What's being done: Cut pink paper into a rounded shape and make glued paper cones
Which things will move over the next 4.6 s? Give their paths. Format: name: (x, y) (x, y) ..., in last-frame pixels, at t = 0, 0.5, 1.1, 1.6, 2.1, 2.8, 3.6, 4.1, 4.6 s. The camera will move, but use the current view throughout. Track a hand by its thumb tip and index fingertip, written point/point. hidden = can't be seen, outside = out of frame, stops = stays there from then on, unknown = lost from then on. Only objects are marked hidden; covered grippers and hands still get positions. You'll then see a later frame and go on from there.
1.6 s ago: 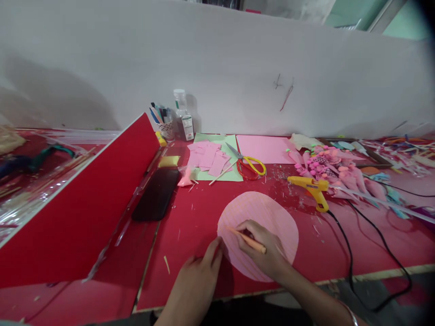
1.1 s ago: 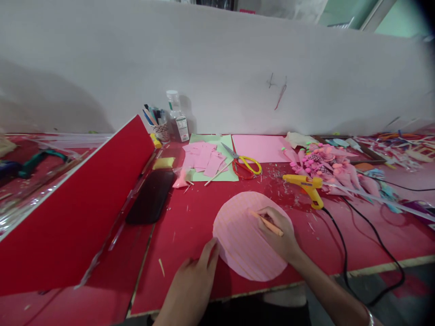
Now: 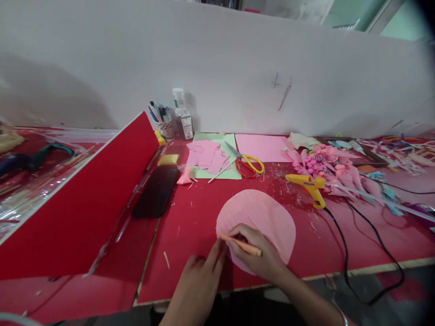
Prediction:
orange marker pen: (242, 244) (243, 243) (273, 222) (292, 213) (247, 248) (254, 242) (293, 216) (281, 239) (246, 253)
right hand: (233, 244)/(229, 242) (235, 241)/(232, 241) (265, 218)/(263, 219) (285, 207)/(284, 209) (237, 246)/(234, 245) (245, 239)/(243, 239) (285, 211)/(284, 212) (269, 230)/(266, 229) (237, 250)/(235, 253)

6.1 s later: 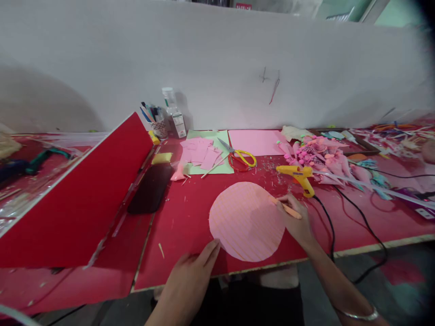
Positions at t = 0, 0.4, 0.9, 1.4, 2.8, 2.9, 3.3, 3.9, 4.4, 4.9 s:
orange marker pen: (286, 208) (283, 220) (238, 243) (239, 239) (296, 212) (297, 211) (237, 214) (231, 212) (234, 217) (241, 226)
left hand: (191, 271)/(219, 247) (193, 269)/(222, 244) (205, 269)/(226, 251) (205, 269)/(226, 251) (200, 268)/(227, 250) (201, 267)/(227, 251) (196, 262)/(220, 242) stops
right hand: (278, 203)/(278, 205) (273, 213)/(272, 211) (229, 240)/(228, 243) (230, 236)/(229, 240) (291, 206)/(291, 208) (290, 205)/(289, 204) (228, 211)/(229, 214) (224, 209)/(226, 215) (228, 214)/(232, 220) (235, 228)/(239, 230)

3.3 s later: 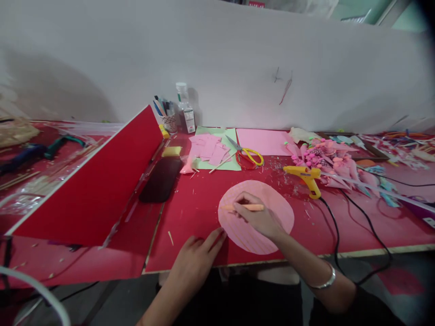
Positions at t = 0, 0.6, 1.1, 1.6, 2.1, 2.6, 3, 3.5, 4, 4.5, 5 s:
orange marker pen: (245, 207) (238, 206) (241, 211) (247, 220) (255, 229) (276, 221) (268, 216) (262, 202) (260, 176) (262, 175) (246, 184)
round pink paper cutout: (256, 217) (256, 217) (256, 217) (256, 217) (256, 217) (256, 217) (252, 209) (242, 199) stops
left hand: (202, 250)/(225, 235) (203, 251)/(224, 233) (203, 251)/(225, 235) (204, 251)/(225, 235) (203, 251)/(225, 234) (204, 251)/(224, 232) (196, 231)/(212, 216) (215, 199)/(218, 191) (213, 201)/(218, 191) stops
right hand: (236, 204)/(237, 207) (232, 203)/(234, 209) (236, 208)/(240, 213) (242, 221)/(246, 224) (248, 231)/(252, 232) (264, 218)/(258, 213) (262, 227)/(256, 212) (257, 205)/(249, 198) (269, 173)/(261, 173) (270, 175)/(269, 172) (257, 178)/(247, 182)

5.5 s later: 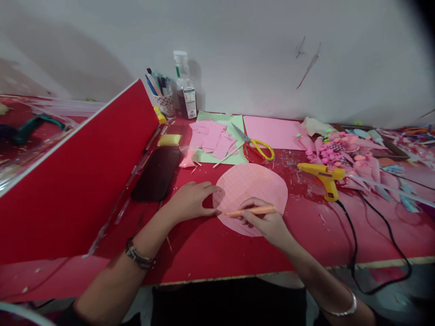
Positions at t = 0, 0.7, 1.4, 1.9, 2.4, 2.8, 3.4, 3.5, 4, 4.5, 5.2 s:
orange marker pen: (251, 212) (246, 216) (259, 202) (271, 193) (282, 186) (290, 182) (303, 190) (279, 202) (249, 217) (260, 209) (287, 188)
right hand: (241, 211)/(242, 212) (237, 217)/(237, 223) (250, 202)/(252, 207) (262, 192)/(263, 198) (274, 184)/(275, 188) (282, 180)/(282, 185) (290, 185)/(289, 185) (268, 198)/(269, 198) (241, 217)/(242, 224) (252, 207)/(252, 213) (280, 186)/(280, 190)

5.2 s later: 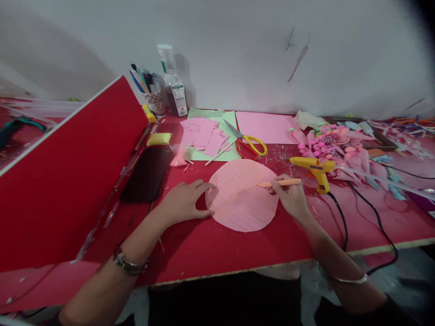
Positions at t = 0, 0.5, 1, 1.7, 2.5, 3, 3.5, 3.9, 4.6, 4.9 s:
orange marker pen: (279, 183) (287, 179) (296, 182) (247, 216) (277, 187) (294, 178) (255, 217) (253, 220) (272, 197) (286, 187)
right hand: (272, 181)/(272, 186) (279, 175)/(279, 180) (287, 178)/(287, 179) (239, 215)/(239, 223) (269, 186)/(269, 190) (285, 174)/(285, 178) (247, 216)/(248, 223) (244, 218)/(246, 227) (265, 195)/(265, 202) (277, 185)/(278, 189)

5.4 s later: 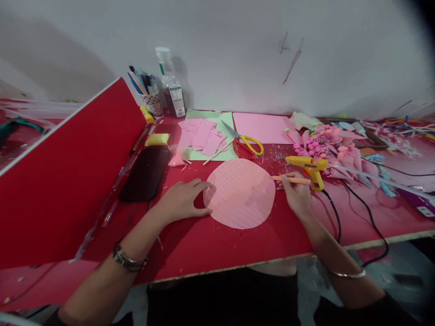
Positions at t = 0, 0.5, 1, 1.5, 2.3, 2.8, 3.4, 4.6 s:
orange marker pen: (292, 179) (277, 219) (258, 220) (260, 215) (286, 185) (297, 191) (264, 218) (287, 188)
right hand: (283, 175)/(283, 178) (265, 217)/(263, 214) (249, 217)/(250, 226) (251, 214)/(251, 222) (278, 182)/(278, 187) (287, 187)/(285, 186) (256, 217)/(259, 225) (280, 185)/(279, 190)

